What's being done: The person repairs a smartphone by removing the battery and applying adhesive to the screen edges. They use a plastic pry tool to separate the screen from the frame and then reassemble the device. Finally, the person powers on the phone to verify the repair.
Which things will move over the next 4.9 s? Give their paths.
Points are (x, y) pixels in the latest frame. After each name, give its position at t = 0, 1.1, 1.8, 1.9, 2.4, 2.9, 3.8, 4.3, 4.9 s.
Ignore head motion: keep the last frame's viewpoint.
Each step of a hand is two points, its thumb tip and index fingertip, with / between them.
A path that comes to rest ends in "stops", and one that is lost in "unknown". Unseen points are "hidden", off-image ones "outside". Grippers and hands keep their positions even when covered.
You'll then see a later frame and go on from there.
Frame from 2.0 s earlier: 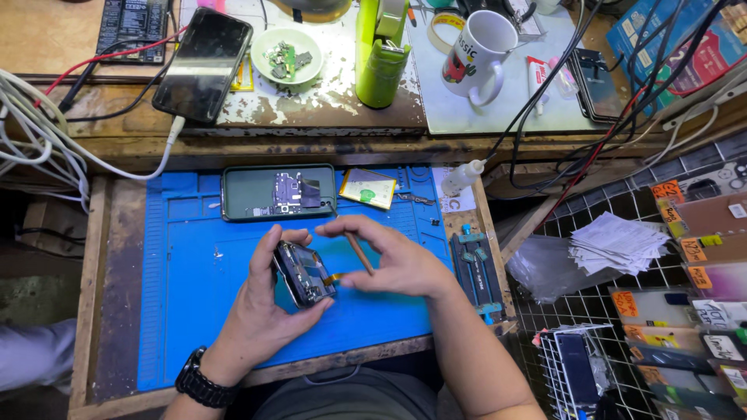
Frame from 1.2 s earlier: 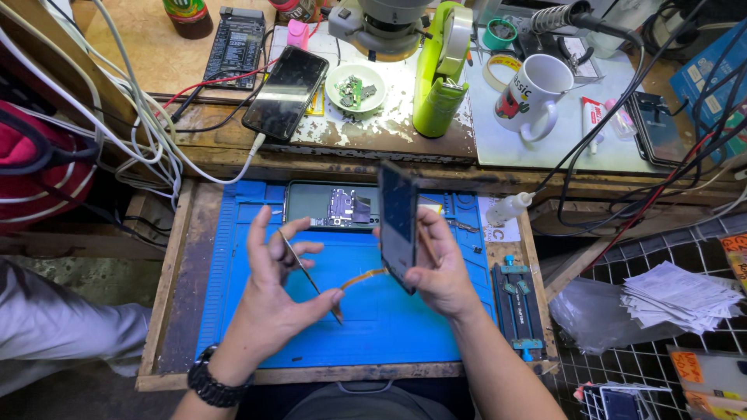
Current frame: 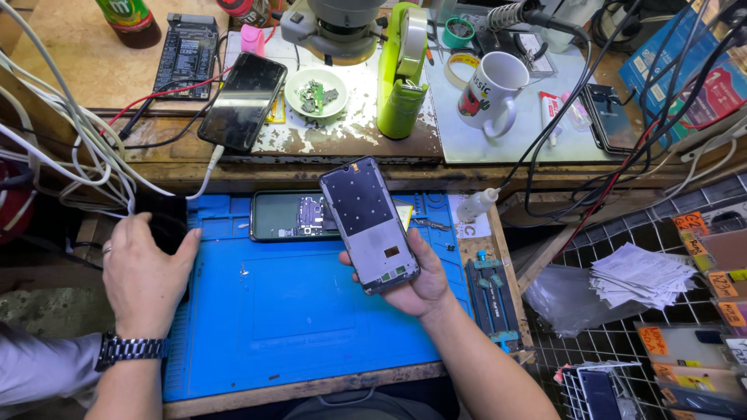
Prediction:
grey phone mid-frame: (369, 225) (367, 227) (322, 261) (317, 266) (329, 318) (321, 321) stops
black phone screen panel: (163, 228) (175, 243) (171, 267) stops
brown-handled pry tool: hidden hidden (358, 271) (353, 274) (441, 280) (394, 332) (380, 326) (378, 322) (388, 304)
left hand: (196, 235)/(148, 217) (204, 249)/(153, 218) (327, 267)/(295, 219) (328, 267)/(293, 221) (346, 340)/(349, 278) (352, 344)/(350, 292) (350, 344)/(348, 296) (348, 344)/(347, 297) (335, 353)/(344, 310)
right hand: (421, 228)/(362, 221) (416, 231)/(359, 223) (346, 287)/(330, 252) (338, 300)/(324, 260) (426, 277)/(418, 261) (385, 324)/(384, 309) (378, 335)/(370, 314) (376, 329)/(368, 309) (387, 311)/(374, 299)

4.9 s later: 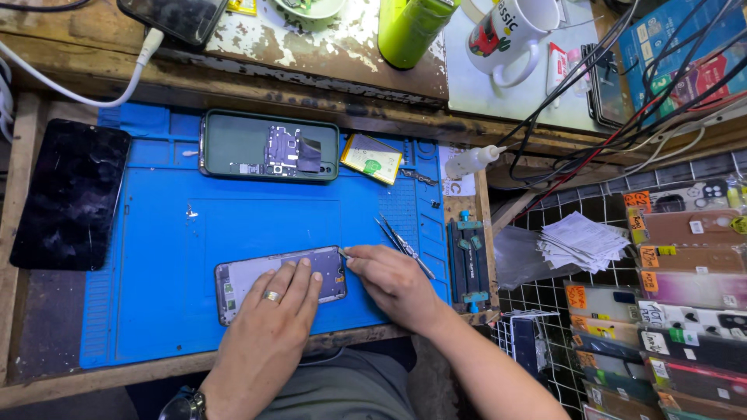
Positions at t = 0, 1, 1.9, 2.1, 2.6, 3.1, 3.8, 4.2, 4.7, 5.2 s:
brown-handled pry tool: (364, 270) (357, 263) (336, 260) (344, 264) (321, 260) (322, 258) (325, 263) (352, 263) stops
left hand: (300, 321)/(313, 273) (290, 327)/(304, 284) stops
right hand: (361, 277)/(349, 263) (358, 269)/(344, 263) (341, 270)/(328, 265) (347, 269)/(333, 263) (332, 267)/(315, 262) (331, 270)/(312, 263) (329, 270)/(315, 262) (338, 265)/(332, 257) stops

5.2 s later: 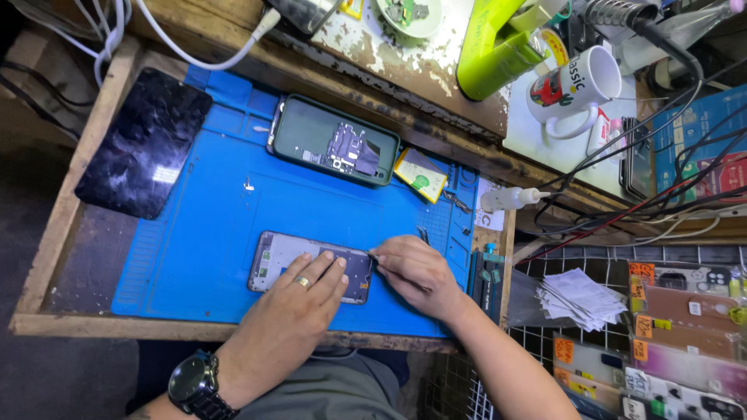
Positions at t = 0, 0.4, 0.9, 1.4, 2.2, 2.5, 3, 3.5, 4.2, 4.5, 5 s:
brown-handled pry tool: (397, 272) (384, 268) (382, 269) (373, 264) (368, 268) (387, 266) (393, 271) (390, 269) (391, 269) (367, 264) (350, 260)
right hand: (378, 268)/(379, 259) (370, 269)/(370, 259) (367, 269)/(365, 259) (357, 268)/(355, 256) (352, 265)/(351, 255) (380, 274)/(375, 263) (382, 276)/(376, 264) (383, 276)/(377, 264) (384, 276)/(379, 263) (360, 269)/(355, 257) (346, 268)/(337, 252)

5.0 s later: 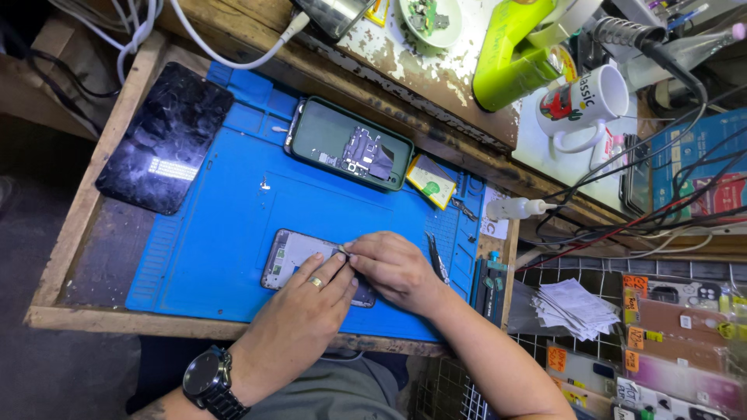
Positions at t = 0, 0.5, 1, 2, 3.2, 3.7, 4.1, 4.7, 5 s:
brown-handled pry tool: (364, 266) (352, 262) (394, 270) (380, 268) (356, 258) (339, 253) (330, 251) (325, 252) (390, 244)
right hand: (359, 274)/(352, 258) (348, 270)/(341, 253) (377, 270)/(375, 261) (362, 267)/(360, 257) (338, 258)/(336, 247) (324, 256)/(319, 243) (312, 253)/(309, 240) (310, 249)/(305, 238) (370, 240)/(366, 228)

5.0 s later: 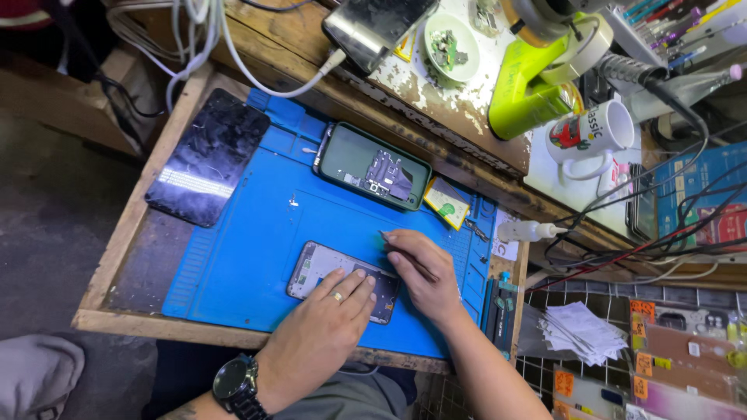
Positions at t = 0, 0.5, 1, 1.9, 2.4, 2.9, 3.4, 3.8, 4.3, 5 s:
brown-handled pry tool: (410, 257) (426, 271) (403, 299) (392, 296) (357, 282) (351, 276) (379, 269) (373, 257) (377, 265) (377, 265)
black smartphone with lit display: hidden hidden hidden hidden hidden (168, 358) (156, 353) (158, 354) (220, 347) (415, 261)
left hand: (356, 330)/(369, 294) (357, 337)/(371, 299) (358, 338)/(371, 301) (359, 336)/(373, 300) (359, 333)/(370, 302) (359, 331)/(368, 303) (360, 341)/(366, 320) (313, 350)/(317, 326) (47, 277)/(114, 240) (380, 264)/(419, 289)
right hand: (390, 253)/(387, 241) (410, 260)/(406, 246) (392, 292)/(390, 279) (387, 294)/(383, 278) (356, 282)/(351, 267) (353, 281)/(348, 266) (368, 273)/(360, 259) (387, 299)/(377, 259) (341, 304)/(291, 292) (470, 209)/(446, 204)

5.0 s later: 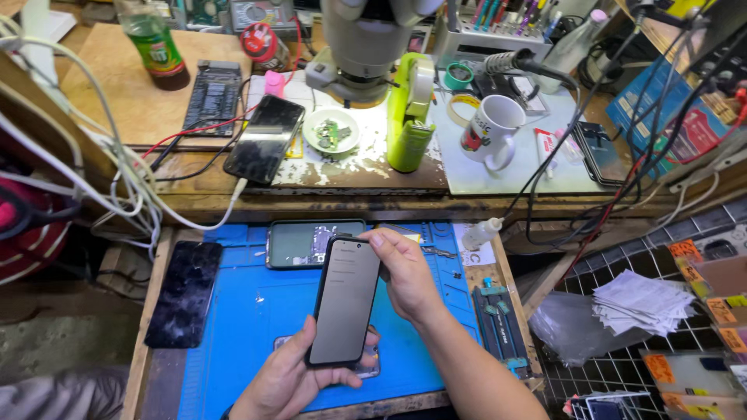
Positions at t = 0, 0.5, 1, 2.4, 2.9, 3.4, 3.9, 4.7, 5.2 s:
black smartphone with lit display: (344, 301) (360, 294) (362, 287) (366, 259) (336, 244) (322, 238) stops
left hand: (304, 317)/(362, 323) (329, 311)/(368, 308) (325, 291)/(370, 289) (331, 264)/(374, 265) (302, 251)/(347, 247) (288, 245)/(338, 238) (285, 246)/(333, 237) stops
right hand: (373, 239)/(357, 245) (362, 247)/(371, 239) (368, 247)/(373, 221) (383, 237)/(393, 197) (359, 257)/(365, 208) (332, 288)/(348, 221) (323, 291)/(346, 221) (345, 274)/(351, 235) (346, 273)/(348, 240)

